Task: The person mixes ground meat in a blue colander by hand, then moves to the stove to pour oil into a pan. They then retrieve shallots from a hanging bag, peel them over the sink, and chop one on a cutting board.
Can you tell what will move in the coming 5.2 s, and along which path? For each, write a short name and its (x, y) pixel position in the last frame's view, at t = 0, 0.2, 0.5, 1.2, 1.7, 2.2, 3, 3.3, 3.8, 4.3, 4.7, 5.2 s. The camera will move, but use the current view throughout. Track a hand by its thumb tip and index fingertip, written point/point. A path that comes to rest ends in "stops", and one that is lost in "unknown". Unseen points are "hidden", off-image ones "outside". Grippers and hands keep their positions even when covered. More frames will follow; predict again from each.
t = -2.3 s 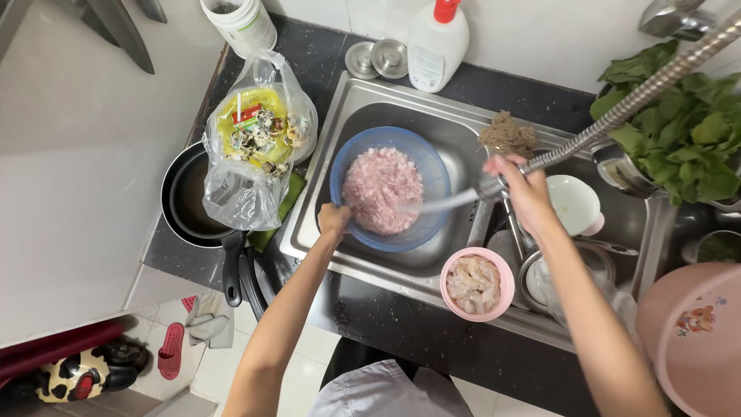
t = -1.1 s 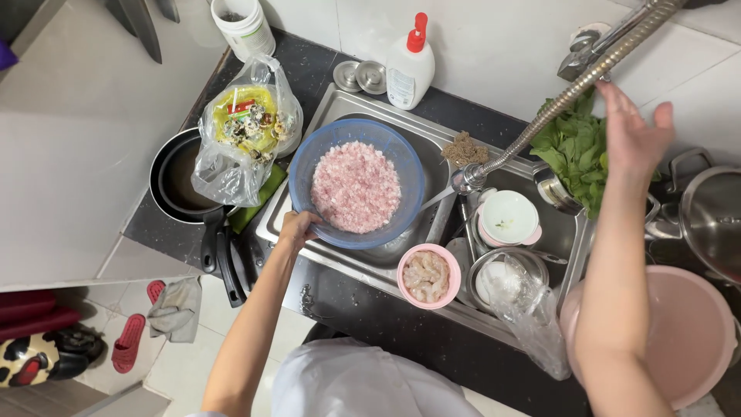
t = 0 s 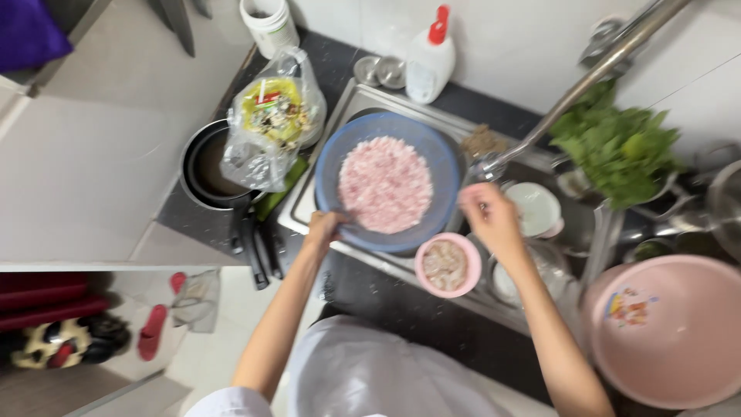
blue plastic colander: (387, 182) (388, 183) (378, 179) (384, 178) (378, 168) (376, 167) (375, 161) (376, 159) (384, 155) stops
pink ground meat: (386, 184) (379, 182) (361, 174) (364, 177) (370, 176) (362, 181) (355, 170) (364, 175) (368, 162) (355, 166) (369, 170) (372, 174)
left hand: (344, 218)/(344, 220) (344, 219)/(349, 215) (329, 211)/(333, 213) (333, 202)/(339, 201) (327, 198)/(332, 195) (330, 198)/(331, 203) (338, 202)/(342, 205) (337, 199)/(341, 205) (344, 200)/(341, 213) (341, 200)/(344, 201) stops
right hand: (462, 200)/(465, 191) (385, 192)/(419, 163) (343, 159)/(377, 127) (362, 202)/(363, 177) (356, 212)/(348, 198) (363, 172)/(390, 163) (355, 175)/(358, 149) (363, 176)/(390, 170) (353, 170)/(381, 158) (336, 174)/(348, 131) (345, 178)/(347, 170) (356, 176)/(351, 172)

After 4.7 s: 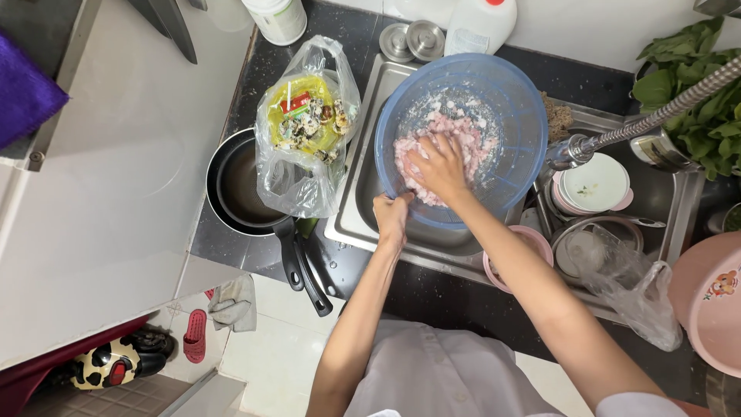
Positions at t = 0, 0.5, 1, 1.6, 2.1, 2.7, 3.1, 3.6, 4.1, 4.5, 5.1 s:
blue plastic colander: (461, 140) (461, 143) (462, 144) (441, 175) (420, 184) (421, 184) (422, 188) (424, 181) stops
pink ground meat: (440, 155) (440, 158) (434, 165) (419, 181) (399, 190) (401, 195) (400, 196) (401, 193) (400, 187) (402, 192) (405, 194)
left hand: (410, 194)/(414, 193) (411, 194)/(413, 196) (407, 194)/(407, 195) (390, 214)/(392, 204) (380, 228)/(381, 218) (381, 227)/(383, 222) (380, 227)/(380, 215) (383, 222)/(387, 219) stops
right hand: (410, 167)/(413, 158) (421, 162)/(415, 158) (441, 185)/(437, 159) (402, 206)/(424, 163) (385, 221)/(390, 193) (399, 222)/(393, 199) (405, 227)/(401, 198) (391, 211)/(427, 198) (390, 203)/(406, 183) (383, 219)/(383, 197) (398, 207)/(388, 201)

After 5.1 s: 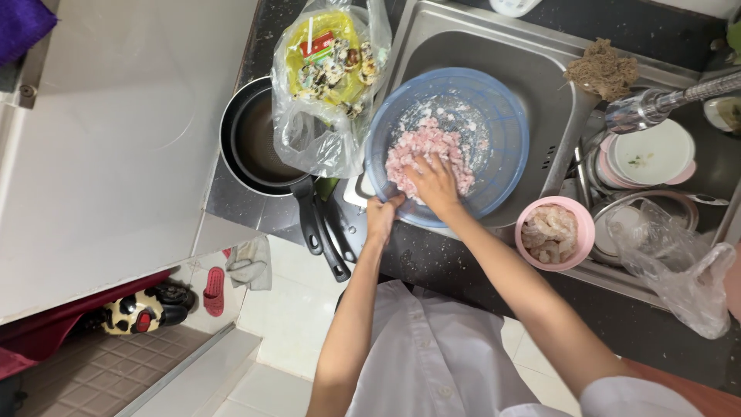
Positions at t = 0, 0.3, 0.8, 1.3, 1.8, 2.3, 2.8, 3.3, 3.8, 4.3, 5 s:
blue plastic colander: (447, 147) (466, 162) (462, 155) (450, 147) (448, 148) (422, 139) (449, 134) (445, 125) (486, 104) (493, 123) (482, 106)
pink ground meat: (427, 161) (436, 168) (434, 172) (433, 172) (428, 176) (418, 162) (444, 158) (429, 147) (455, 122) (453, 145) (478, 128)
left hand: (402, 195)/(404, 193) (401, 180)/(402, 177) (392, 177)/(397, 173) (389, 180)/(392, 169) (387, 180)/(390, 174) (385, 174)/(360, 162) (417, 153)/(416, 159) (391, 140)/(389, 150) (419, 142)/(426, 153) (423, 151)/(427, 151) (406, 143)/(416, 143)
right hand: (419, 175)/(409, 168) (441, 157)/(448, 135) (400, 173)/(405, 165) (412, 193)/(413, 177) (421, 167)/(421, 153) (447, 164)/(448, 159) (562, 177)/(544, 166) (511, 139)/(507, 127) (428, 154)/(463, 107) (454, 158)/(463, 134) (422, 157)/(420, 143)

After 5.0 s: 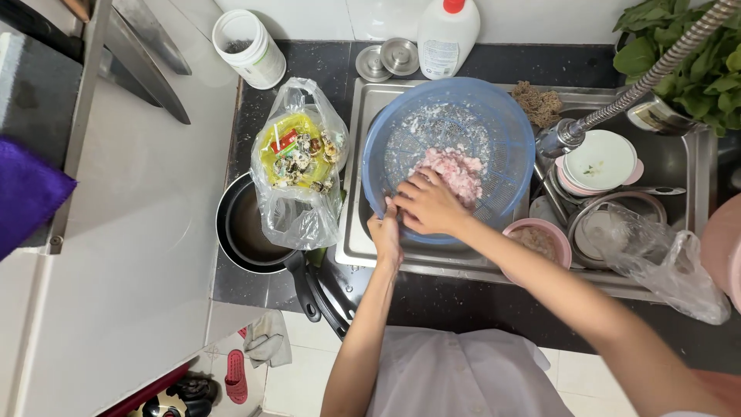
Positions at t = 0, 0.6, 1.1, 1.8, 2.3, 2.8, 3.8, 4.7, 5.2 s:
blue plastic colander: (449, 160) (455, 167) (450, 158) (440, 144) (448, 152) (456, 155) (448, 164) (443, 155) (453, 157)
pink ground meat: (448, 180) (453, 185) (430, 187) (434, 172) (437, 181) (438, 194) (424, 194) (418, 189) (434, 198)
left hand: (390, 201)/(399, 199) (396, 202)/(403, 207) (391, 192)/(401, 197) (391, 194)/(402, 197) (395, 197)/(405, 202) (400, 196)/(410, 208) (394, 198)/(402, 206) (393, 199)/(404, 207) (393, 196)/(405, 214)
right hand: (405, 211)/(401, 200) (415, 212)/(419, 205) (424, 195)/(425, 173) (428, 176)/(450, 156) (449, 167)/(450, 149) (409, 191)/(417, 174) (440, 189)/(462, 178) (424, 177)/(423, 170) (397, 192)/(401, 184)

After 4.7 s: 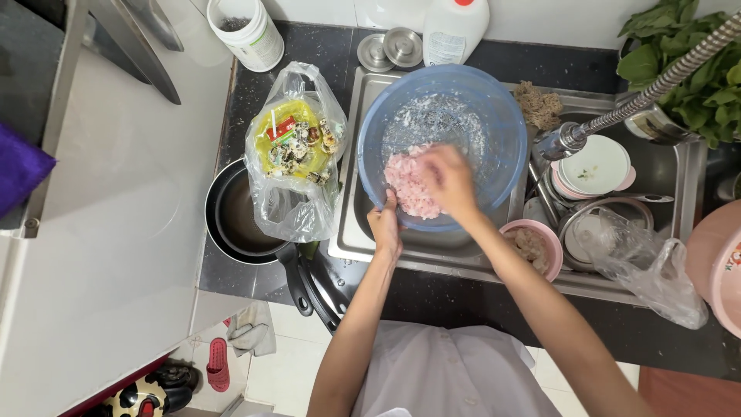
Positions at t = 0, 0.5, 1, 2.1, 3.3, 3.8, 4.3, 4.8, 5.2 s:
blue plastic colander: (442, 147) (452, 150) (465, 165) (441, 146) (439, 153) (439, 164) (420, 171) (429, 162) (429, 162)
pink ground meat: (417, 181) (430, 190) (440, 200) (421, 183) (416, 181) (418, 190) (413, 192) (418, 182) (418, 182)
left hand: (389, 189)/(400, 199) (390, 187)/(401, 205) (394, 187)/(405, 208) (382, 187)/(397, 189) (388, 192)/(399, 200) (391, 193)/(400, 201) (407, 202)/(397, 208) (441, 193)/(446, 193) (534, 220)/(536, 209)
right hand: (423, 168)/(423, 161) (393, 182)/(398, 174) (422, 207)/(423, 195) (425, 162)/(457, 164) (411, 192)/(420, 184) (478, 154)/(454, 159) (566, 186)/(538, 178) (606, 208)/(586, 195) (683, 252)/(662, 232)

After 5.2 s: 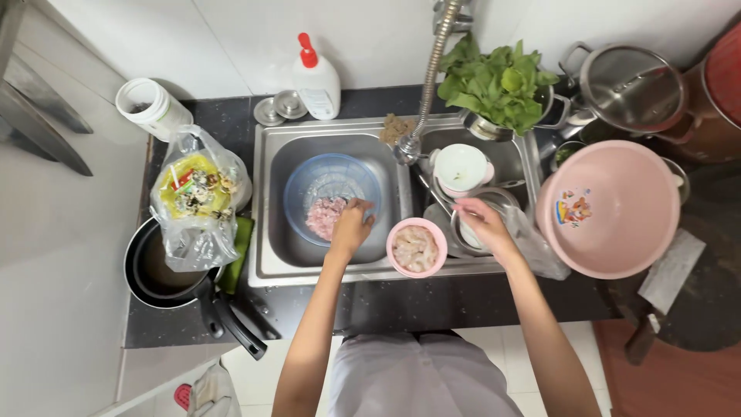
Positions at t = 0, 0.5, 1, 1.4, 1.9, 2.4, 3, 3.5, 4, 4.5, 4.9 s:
chrome tap handle: (460, 20) (460, 20) (476, 2) outside outside outside outside outside outside outside outside
left hand: (374, 217)/(373, 209) (412, 138)/(403, 132) (426, 142)/(423, 141) (431, 138)/(427, 141) (426, 138)/(430, 140) (442, 173)/(439, 174) (448, 181)/(436, 180) (417, 176)/(419, 176) (410, 174)/(411, 172) (384, 143)/(389, 146) (361, 123)/(371, 126)
right hand: (461, 212)/(456, 202) (510, 133)/(495, 126) (471, 9)/outside (461, 15)/outside (425, 181)/(423, 173) (451, 175)/(435, 179) (437, 176)/(425, 181) (454, 197)/(451, 196) (474, 183)/(469, 175) (499, 40)/(474, 34) outside

